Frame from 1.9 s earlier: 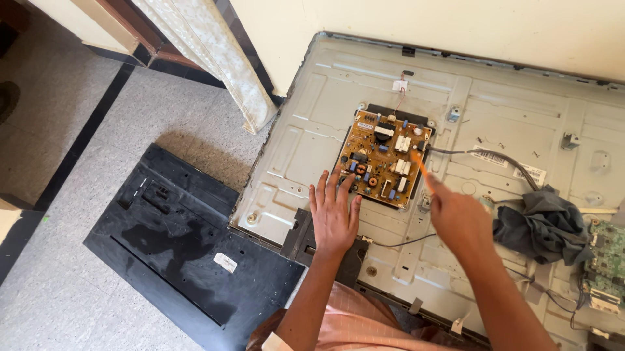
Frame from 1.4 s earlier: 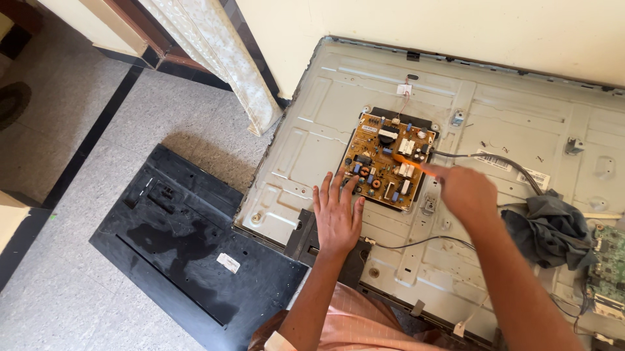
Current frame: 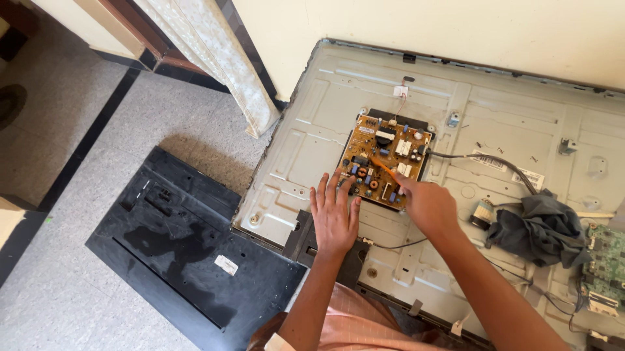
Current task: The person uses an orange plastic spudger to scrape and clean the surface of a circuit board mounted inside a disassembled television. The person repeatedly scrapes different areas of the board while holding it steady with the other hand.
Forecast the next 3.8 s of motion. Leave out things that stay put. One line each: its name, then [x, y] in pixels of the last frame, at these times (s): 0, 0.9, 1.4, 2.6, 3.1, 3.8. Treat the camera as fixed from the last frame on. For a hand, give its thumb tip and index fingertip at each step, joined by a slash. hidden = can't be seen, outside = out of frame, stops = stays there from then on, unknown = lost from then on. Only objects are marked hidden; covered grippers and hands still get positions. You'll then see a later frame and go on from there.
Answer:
orange toothbrush-like plastic tool: [393, 174] [433, 163] [436, 163] [434, 151] [376, 165] [404, 173]
left hand: [356, 197]/[352, 177] [396, 176]/[385, 147] [405, 181]/[393, 151] [367, 185]/[346, 159] stops
right hand: [408, 193]/[395, 175] [459, 179]/[448, 173] [450, 177]/[440, 162] [450, 165]/[441, 151] [396, 178]/[381, 164] [422, 191]/[413, 177]

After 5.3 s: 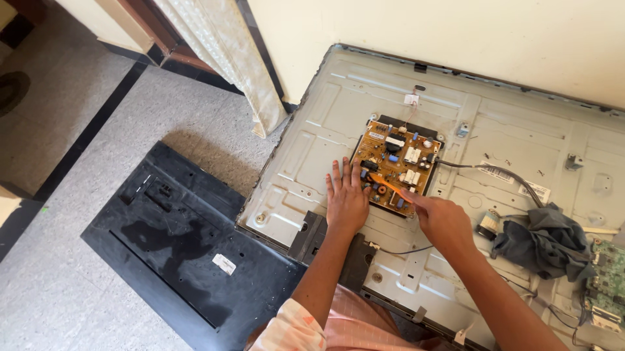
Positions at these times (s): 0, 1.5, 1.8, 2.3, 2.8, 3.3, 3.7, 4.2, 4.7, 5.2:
orange toothbrush-like plastic tool: [395, 189] [380, 192] [394, 214] [396, 221] [435, 208] [447, 207] [425, 129] [452, 136] [423, 118] [450, 131]
right hand: [415, 206]/[401, 189] [390, 218]/[384, 196] [409, 241]/[400, 216] [413, 247]/[404, 223] [440, 229]/[441, 209] [461, 229]/[451, 208] [436, 129]/[419, 121] [471, 139]/[451, 128] [436, 128]/[418, 118] [462, 140]/[446, 125]

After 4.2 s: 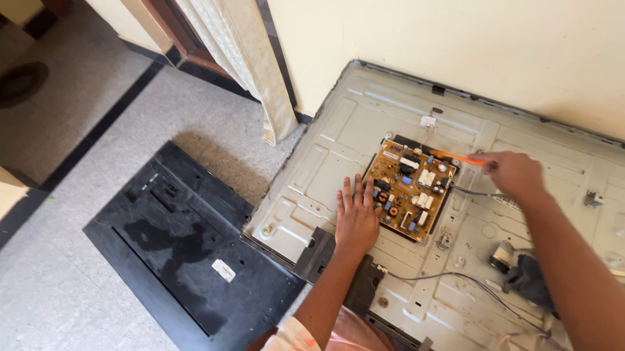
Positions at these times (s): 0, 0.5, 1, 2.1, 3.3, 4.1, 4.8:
orange toothbrush-like plastic tool: [465, 160] [437, 139] [463, 154] [472, 165] [459, 181] [440, 232] [441, 217]
right hand: [485, 164]/[464, 151] [449, 151]/[431, 139] [475, 165]/[459, 147] [492, 171]/[476, 160] [463, 196]/[460, 178] [442, 248]/[443, 236] [440, 233]/[443, 221]

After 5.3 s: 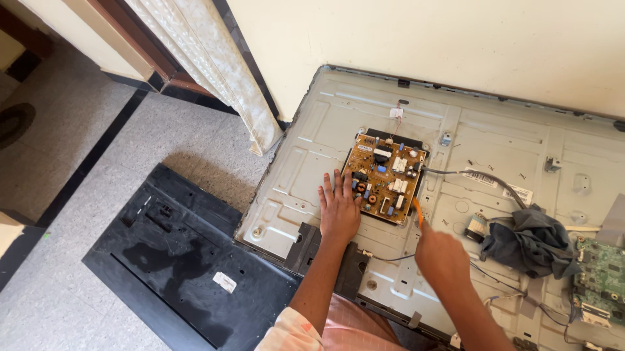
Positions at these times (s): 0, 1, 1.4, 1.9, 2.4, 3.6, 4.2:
orange toothbrush-like plastic tool: [421, 220] [391, 222] [407, 230] [405, 234] [395, 217] [420, 192] [427, 186]
left hand: [360, 195]/[345, 168] [361, 195]/[345, 169] [354, 185]/[336, 165] [331, 185]/[324, 167] [331, 184]/[325, 166] [336, 182]/[333, 166] [335, 183]/[332, 166]
right hand: [424, 237]/[425, 225] [413, 233]/[399, 223] [430, 245]/[414, 231] [429, 249]/[414, 233] [414, 230]/[399, 221] [434, 205]/[425, 193] [441, 203]/[433, 189]

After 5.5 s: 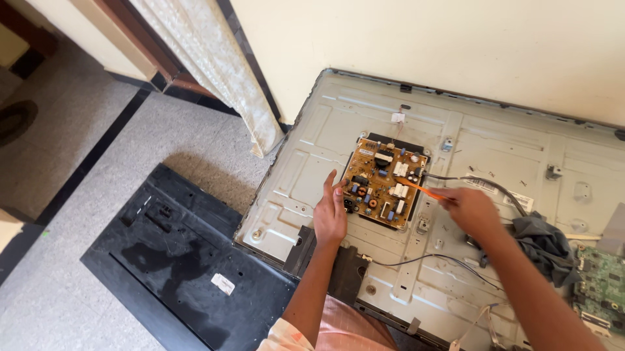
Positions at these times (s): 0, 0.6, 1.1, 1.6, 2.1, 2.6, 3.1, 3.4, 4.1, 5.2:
orange toothbrush-like plastic tool: [425, 191] [433, 198] [433, 223] [391, 191] [388, 202] [385, 204] [378, 201] [377, 225] [364, 208] [385, 163]
right hand: [439, 201]/[429, 188] [454, 213]/[441, 197] [453, 236]/[441, 222] [408, 205]/[397, 191] [392, 222]/[392, 208] [389, 222]/[390, 208] [386, 223]/[384, 207] [386, 245]/[382, 226] [378, 225]/[370, 211] [398, 175]/[383, 168]

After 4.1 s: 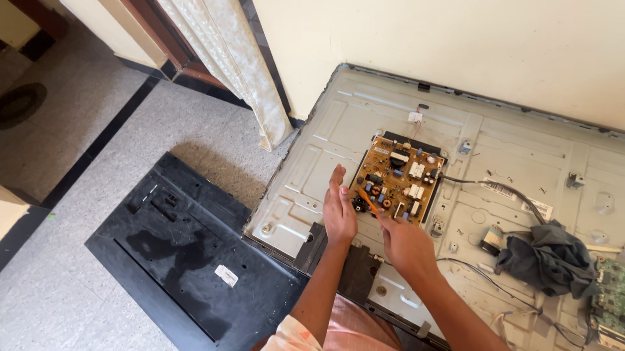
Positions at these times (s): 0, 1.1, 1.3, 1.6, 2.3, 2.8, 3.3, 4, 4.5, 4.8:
orange toothbrush-like plastic tool: [373, 208] [396, 163] [391, 178] [400, 153] [394, 186] [406, 183] [417, 198] [423, 171] [421, 161] [416, 156]
left hand: [341, 184]/[336, 165] [342, 185]/[337, 166] [343, 185]/[339, 166] [342, 185]/[338, 166] [349, 184]/[344, 168] [364, 198]/[353, 173] stops
right hand: [386, 226]/[379, 210] [409, 176]/[394, 168] [404, 187]/[389, 184] [416, 167]/[401, 158] [410, 206]/[397, 186] [427, 202]/[413, 186] [433, 214]/[422, 199] [436, 189]/[428, 175] [435, 174]/[425, 160] [432, 168]/[420, 155]

